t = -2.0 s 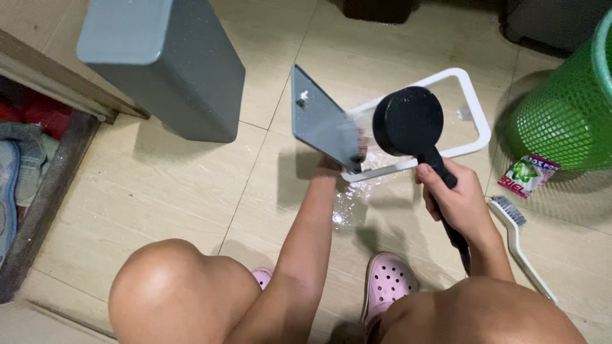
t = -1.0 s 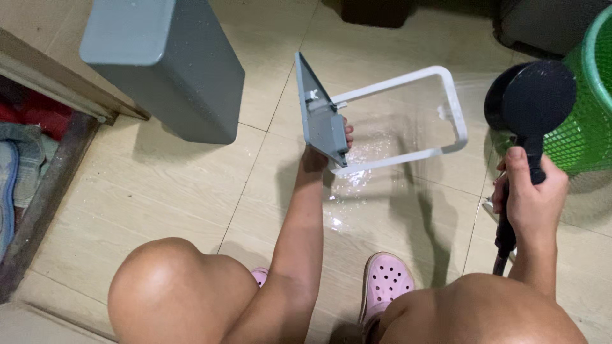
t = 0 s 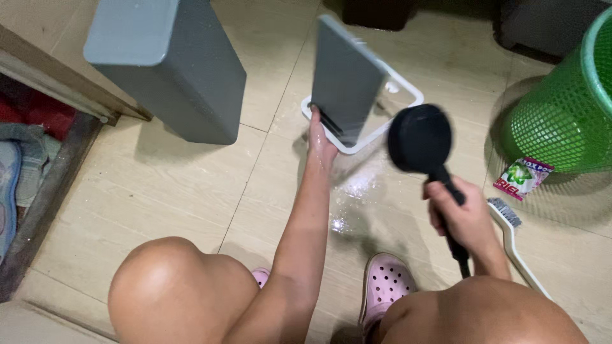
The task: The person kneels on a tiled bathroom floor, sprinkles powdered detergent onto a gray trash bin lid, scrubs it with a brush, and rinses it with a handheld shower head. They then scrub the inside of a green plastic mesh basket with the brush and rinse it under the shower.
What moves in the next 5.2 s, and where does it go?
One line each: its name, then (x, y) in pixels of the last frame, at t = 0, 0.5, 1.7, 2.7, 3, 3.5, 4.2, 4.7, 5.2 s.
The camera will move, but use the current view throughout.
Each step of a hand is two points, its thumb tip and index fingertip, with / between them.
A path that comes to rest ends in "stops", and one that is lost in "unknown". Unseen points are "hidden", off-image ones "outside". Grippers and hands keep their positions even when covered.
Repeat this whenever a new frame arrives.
gray bin lid with white frame: (354, 88) (376, 97) (358, 101) (340, 68) (336, 62) outside outside outside outside
black handheld shower head: (432, 166) (438, 148) (490, 141) (441, 142) (436, 137) (393, 118) (374, 106) (382, 110) (397, 114)
left hand: (314, 105)/(332, 102) (334, 106)/(336, 104) (351, 85)/(346, 90) (348, 94)/(340, 84) (342, 93)/(334, 81) outside (124, 38)/(114, 58) (125, 32)/(112, 69) (117, 1)/(54, 17)
right hand: (432, 183)/(428, 197) (434, 164)/(432, 179) (482, 156)/(469, 165) (451, 156)/(433, 157) (444, 152)/(427, 154) (404, 133)/(389, 139) (387, 117)/(373, 128) (392, 121)/(379, 131) (386, 145)/(391, 140)

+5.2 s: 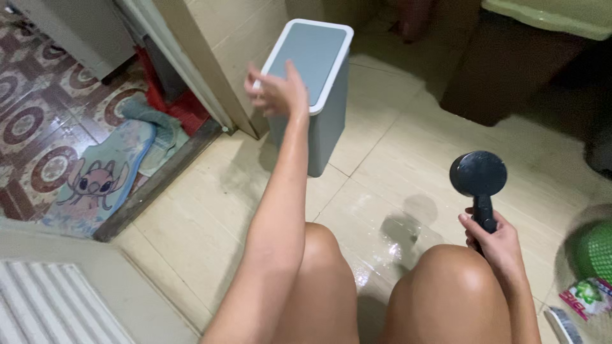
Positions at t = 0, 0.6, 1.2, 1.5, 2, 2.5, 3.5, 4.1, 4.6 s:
black handheld shower head: (481, 195) outside outside outside outside (530, 300) stops
green plastic mesh basket: (595, 253) (595, 253) outside outside outside outside (599, 162) (588, 159) (550, 161)
pink Ariel detergent sachet: (587, 297) (587, 297) (587, 297) (587, 297) (587, 297) (587, 297) outside outside outside
left hand: (291, 62)/(249, 64) (567, 193)/(539, 189) (602, 205)/(587, 217) (569, 192)/(572, 206) (512, 181)/(514, 189) (509, 188)/(466, 176) (601, 258)/outside (569, 190)/(572, 173) (481, 152)/(469, 110)
right hand: (462, 217)/(467, 215) outside outside outside (587, 312)/(569, 322) (530, 293)/(529, 308) (601, 288)/(604, 292) outside (510, 313)/(517, 326)

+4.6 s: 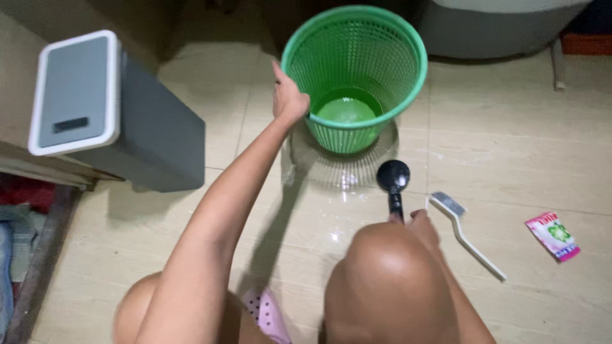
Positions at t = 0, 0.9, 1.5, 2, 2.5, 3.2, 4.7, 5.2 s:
green plastic mesh basket: (353, 78) (324, 117) (311, 132) (316, 145) (315, 144) (319, 153) (323, 156) (325, 157)
white long-handled scrub brush: (460, 235) (362, 77) (293, 141) (296, 175) (294, 156) (310, 152) (315, 180) (318, 177)
left hand: (301, 98)/(272, 66) (256, 86)/(260, 76) (257, 100)/(258, 77) (269, 102)/(273, 81) (267, 102)/(270, 79) (270, 107)/(279, 81) (275, 105)/(290, 82) (275, 107)/(288, 81)
right hand: (393, 213)/(406, 219) (395, 101)/(400, 90) (306, 147)/(303, 139) (313, 177)/(299, 172) (314, 173)/(307, 169) (325, 163)/(314, 148) (326, 188)/(305, 191) (332, 181)/(313, 188)

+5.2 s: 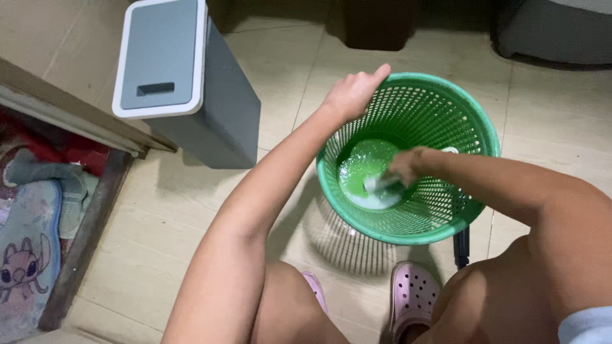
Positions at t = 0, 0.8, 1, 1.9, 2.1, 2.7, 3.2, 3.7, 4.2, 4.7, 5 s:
white long-handled scrub brush: (390, 179) (403, 160) (398, 172) (375, 149) (369, 189) (374, 157) (398, 159) (370, 162) (363, 190) (373, 159) (371, 180)
right hand: (398, 183)/(374, 188) (410, 173)/(404, 174) (409, 178)/(406, 179) (380, 174)/(375, 163) (388, 190)/(360, 182) (379, 184)/(373, 176) (407, 175)/(405, 167) (383, 166)/(358, 155) (363, 199)/(358, 192) (385, 169)/(360, 162) (385, 182)/(370, 178)

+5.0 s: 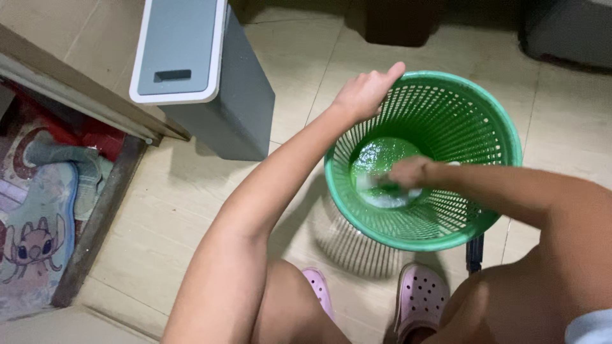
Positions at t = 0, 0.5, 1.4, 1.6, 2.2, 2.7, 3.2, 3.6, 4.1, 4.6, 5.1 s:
green plastic mesh basket: (421, 161) (419, 158) (416, 160) (422, 164) (421, 166) (401, 167) (390, 138) (371, 118) (379, 125) (375, 118) (367, 120)
white long-handled scrub brush: (381, 179) (393, 157) (385, 199) (428, 150) (418, 158) (375, 165) (381, 155) (369, 117) (342, 144) (349, 150) (326, 143)
left hand: (373, 98)/(396, 72) (374, 97)/(392, 70) (367, 99)/(387, 71) (374, 104)/(398, 76) (377, 103)/(401, 75) (369, 108)/(379, 83) (363, 73)/(357, 66) (363, 66)/(364, 58) (375, 69)/(380, 60) (362, 66)/(366, 54) (350, 66)/(353, 53)
right hand: (396, 181)/(379, 176) (410, 170)/(389, 162) (385, 207)/(397, 211) (407, 177)/(393, 168) (406, 180)/(396, 177) (384, 168)/(381, 163) (390, 163)/(398, 157) (374, 126)/(378, 123) (329, 146)/(326, 144) (325, 137)/(319, 139) (327, 144)/(327, 143)

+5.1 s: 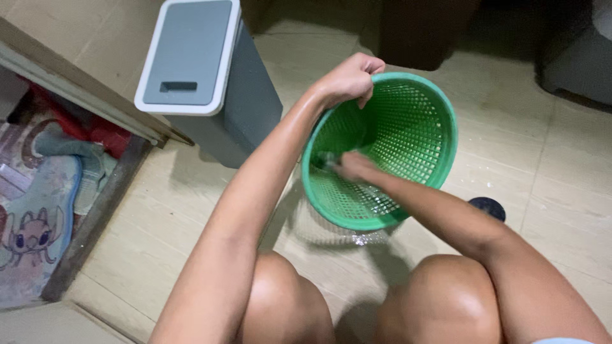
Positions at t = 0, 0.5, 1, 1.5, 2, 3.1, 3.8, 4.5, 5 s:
green plastic mesh basket: (379, 151) (372, 153) (369, 152) (366, 151) (367, 148) (372, 167) (369, 161) (373, 167) (373, 165)
white long-handled scrub brush: (335, 164) (373, 128) (342, 173) (337, 166) (346, 168) (383, 136) (345, 141) (340, 181) (357, 137)
left hand: (365, 97)/(369, 85) (350, 103)/(352, 89) (341, 103)/(341, 87) (341, 100)/(343, 86) (348, 93)/(352, 77) (368, 103)/(380, 97) (358, 103)/(365, 86) (365, 105)/(373, 95) (363, 105)/(370, 93)
right hand: (336, 165)/(336, 164) (367, 142)/(368, 138) (326, 154)/(322, 158) (319, 154)/(321, 161) (326, 151)/(323, 150) (377, 150)/(380, 147) (347, 125)/(342, 130) (330, 164)/(328, 162) (365, 117)/(363, 119)

